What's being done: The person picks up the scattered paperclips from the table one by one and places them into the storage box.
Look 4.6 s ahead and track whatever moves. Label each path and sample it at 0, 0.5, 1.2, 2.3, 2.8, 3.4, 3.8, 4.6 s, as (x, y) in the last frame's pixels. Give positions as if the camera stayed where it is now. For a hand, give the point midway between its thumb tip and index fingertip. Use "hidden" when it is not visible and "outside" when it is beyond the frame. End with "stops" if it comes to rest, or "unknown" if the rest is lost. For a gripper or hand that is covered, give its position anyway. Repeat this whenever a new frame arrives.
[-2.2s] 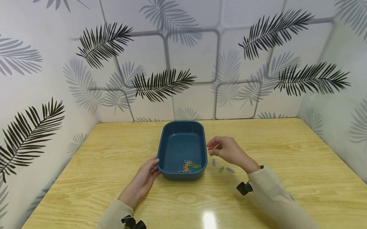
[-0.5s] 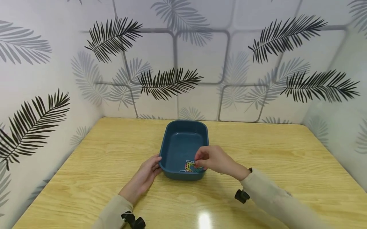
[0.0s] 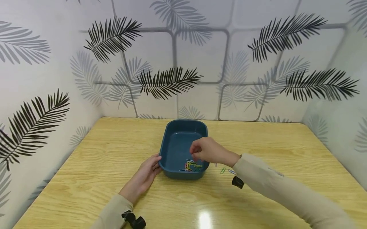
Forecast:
right hand: (193, 152) (189, 152) (189, 152) (213, 139) (219, 142) (220, 150) stops

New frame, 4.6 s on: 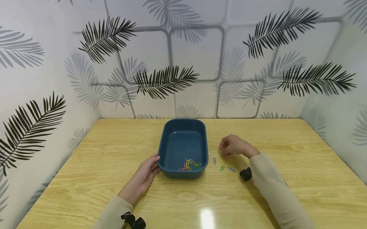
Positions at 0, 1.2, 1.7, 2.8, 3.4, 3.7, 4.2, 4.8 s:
green paperclip: (221, 151) (213, 148) (209, 147) (201, 149) hidden hidden hidden hidden
right hand: (219, 149) (211, 144) (207, 142) (201, 143) (199, 144) (200, 144) (213, 145) (221, 156)

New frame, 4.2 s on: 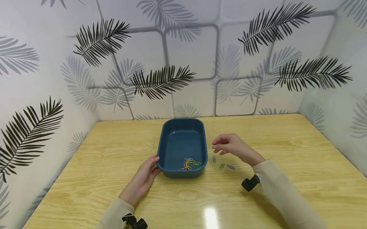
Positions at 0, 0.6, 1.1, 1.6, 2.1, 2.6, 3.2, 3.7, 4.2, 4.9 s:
purple-blue paperclip: (231, 167) (231, 167) (231, 167) (230, 165) (228, 160) (227, 155) (225, 151) (219, 150) (214, 152) (207, 154)
right hand: (212, 144) (220, 154) (224, 158) (226, 159) (226, 154) (224, 149) (220, 145) (217, 145) (212, 146) (207, 148)

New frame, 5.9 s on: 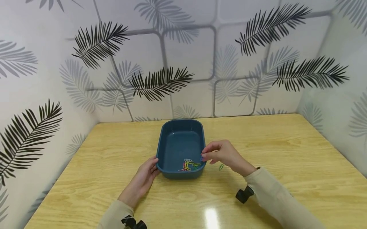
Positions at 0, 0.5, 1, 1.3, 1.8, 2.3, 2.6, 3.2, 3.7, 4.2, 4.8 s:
green paperclip: (221, 167) (221, 167) (221, 167) (221, 167) (221, 167) (220, 168) (221, 168) (221, 165) (219, 161) (213, 149) (209, 148)
right hand: (202, 152) (201, 151) (203, 149) (205, 144) (212, 150) (216, 161) (218, 163) (217, 159) (217, 156) (212, 145) (208, 142)

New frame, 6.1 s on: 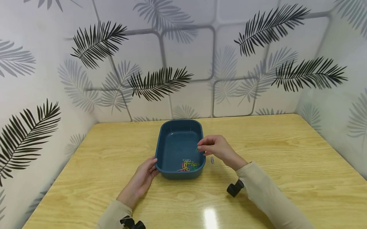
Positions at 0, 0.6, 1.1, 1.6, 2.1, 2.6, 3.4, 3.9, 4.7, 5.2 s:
blue paperclip: (212, 160) (212, 160) (212, 160) (212, 160) (212, 160) (213, 159) (214, 159) (216, 156) (214, 153) (213, 144)
right hand: (199, 144) (198, 143) (198, 141) (202, 134) (210, 148) (212, 156) (213, 155) (214, 152) (212, 146) (212, 139)

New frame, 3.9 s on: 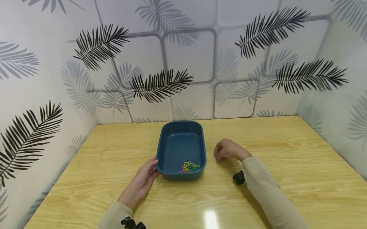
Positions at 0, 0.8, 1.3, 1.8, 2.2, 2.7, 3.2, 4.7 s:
blue paperclip: (216, 158) (215, 154) (213, 146) (210, 140) (205, 139) (197, 145) (195, 148) hidden
right hand: (215, 153) (213, 148) (213, 140) (210, 136) (205, 136) (199, 139) (196, 143) (194, 143)

